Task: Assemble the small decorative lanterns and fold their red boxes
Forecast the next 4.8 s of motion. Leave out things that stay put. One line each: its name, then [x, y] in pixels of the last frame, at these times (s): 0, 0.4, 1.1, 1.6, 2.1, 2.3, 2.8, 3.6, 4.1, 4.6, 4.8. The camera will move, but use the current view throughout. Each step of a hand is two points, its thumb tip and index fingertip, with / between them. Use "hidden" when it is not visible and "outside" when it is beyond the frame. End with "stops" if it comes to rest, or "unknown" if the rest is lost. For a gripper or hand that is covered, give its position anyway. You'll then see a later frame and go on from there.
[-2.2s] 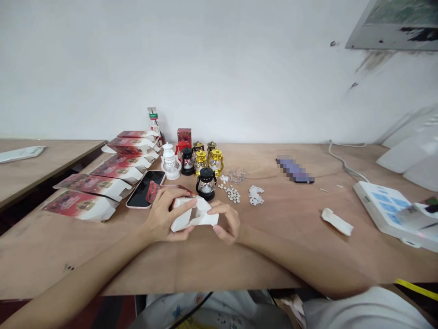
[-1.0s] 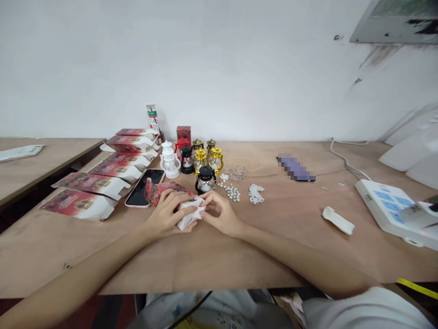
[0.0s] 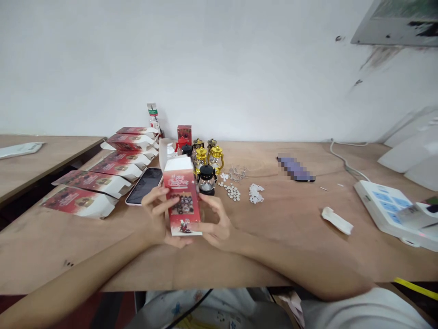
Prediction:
red printed lantern box: [183, 201] [182, 189] [185, 192] [187, 197] [186, 199] [186, 198] [187, 198] [187, 201] [185, 206] [188, 205] [182, 208]
black mini lantern: [207, 180] [207, 180] [230, 156] [199, 161] [191, 176] [190, 174] [193, 169] [193, 181] [198, 189] [195, 187] [195, 187]
left hand: [192, 239]/[177, 202] [187, 201]/[167, 172] [191, 205]/[174, 180] [194, 208]/[180, 181] [194, 208]/[169, 172] [194, 207]/[168, 171] [194, 208]/[178, 176] [194, 208]/[172, 172] [193, 213]/[188, 179] [192, 215]/[190, 186] [192, 213]/[190, 182]
right hand: [193, 229]/[186, 226] [207, 206]/[202, 193] [223, 159]/[251, 134] [186, 161]/[206, 132] [181, 181]/[188, 166] [184, 173]/[182, 161] [185, 176]/[184, 160] [196, 185]/[187, 191] [191, 175]/[189, 178] [187, 178]/[187, 143] [188, 181]/[171, 175]

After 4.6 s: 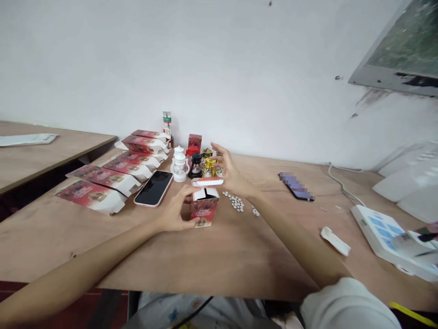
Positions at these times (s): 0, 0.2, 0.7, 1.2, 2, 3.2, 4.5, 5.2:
red printed lantern box: [204, 207] [203, 208] [203, 205] [208, 203] [204, 145] [209, 142] stops
gold mini lantern: [220, 169] [220, 169] [220, 169] [220, 169] [220, 169] [211, 200] [196, 188] [202, 195]
left hand: [199, 219]/[201, 191] [200, 217]/[201, 187] [202, 218]/[199, 183] [203, 228]/[205, 199] [204, 228]/[205, 202] [223, 222]/[218, 191] [208, 194]/[201, 187] [204, 198]/[207, 186]
right hand: [200, 183]/[203, 151] [205, 185]/[187, 179] [207, 200]/[192, 187] [210, 207]/[196, 183] [205, 150]/[204, 137] [220, 214]/[227, 215] [221, 204]/[223, 192] [230, 199]/[227, 198]

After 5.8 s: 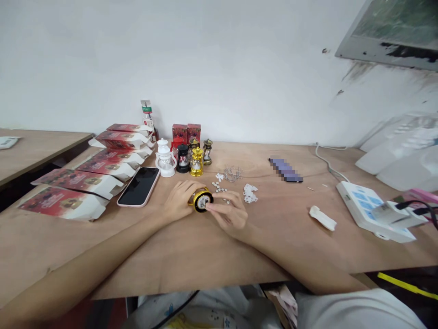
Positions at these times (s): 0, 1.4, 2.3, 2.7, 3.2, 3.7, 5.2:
gold mini lantern: [201, 200] [202, 199] [203, 201] [199, 195] [199, 196] [206, 207] [197, 188]
silver button battery: hidden hidden [210, 225] [210, 225] [209, 218] [208, 211] hidden
left hand: [197, 200]/[205, 190] [194, 201]/[204, 189] [196, 203]/[206, 192] [193, 199]/[202, 187] [195, 199]/[204, 188] [202, 208]/[210, 197] [202, 196]/[196, 177]
right hand: [212, 205]/[208, 208] [220, 191]/[213, 192] [210, 214]/[204, 218] [214, 222]/[207, 227] [198, 252]/[203, 251] [214, 213]/[208, 218] [227, 186]/[222, 184]

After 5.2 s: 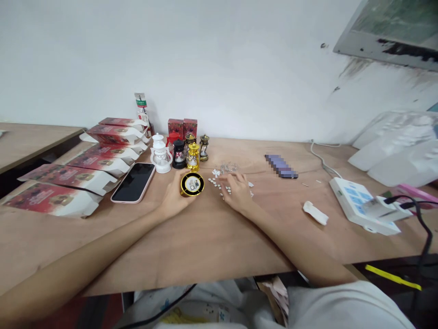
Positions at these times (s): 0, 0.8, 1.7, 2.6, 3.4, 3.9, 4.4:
gold mini lantern: [192, 185] [197, 190] [203, 196] [198, 185] [198, 187] stops
left hand: [197, 192]/[191, 173] [196, 197]/[194, 182] [199, 201]/[200, 188] [199, 194]/[196, 179] stops
right hand: [223, 182]/[218, 180] [218, 184]/[211, 181] [209, 197]/[211, 197] [227, 181]/[222, 178] [244, 185]/[237, 182] [221, 182]/[218, 177] [213, 190]/[216, 186]

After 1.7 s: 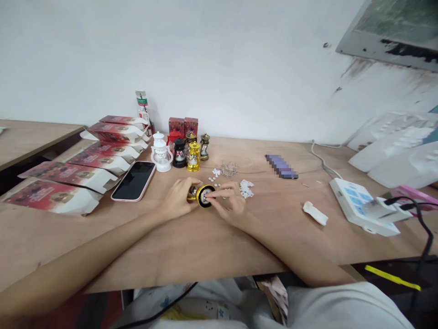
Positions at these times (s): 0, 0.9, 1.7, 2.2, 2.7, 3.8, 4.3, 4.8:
gold mini lantern: [203, 195] [198, 184] [198, 186] [199, 186] [199, 188] [202, 193] stops
left hand: [199, 200]/[200, 187] [199, 193]/[196, 178] [194, 192]/[197, 177] [195, 193]/[198, 177] [195, 194]/[199, 179] [196, 197]/[203, 182] stops
right hand: [210, 196]/[211, 196] [227, 180]/[223, 177] [244, 184]/[237, 181] [221, 181]/[219, 176] [213, 189]/[216, 186] [210, 194]/[206, 192] [209, 193]/[208, 193] [210, 194]/[209, 196]

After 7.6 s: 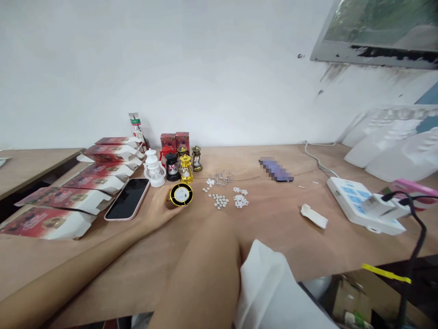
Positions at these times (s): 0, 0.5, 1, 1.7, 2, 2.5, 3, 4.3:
gold mini lantern: [181, 195] [182, 195] [183, 196] [187, 196] [184, 200] [182, 197] [186, 201] [188, 202]
left hand: [186, 203]/[182, 185] [187, 203]/[182, 186] [187, 203]/[182, 186] [188, 205]/[186, 189] [187, 207]/[183, 191] [184, 203]/[182, 188] [183, 207]/[184, 192] [185, 206]/[187, 194]

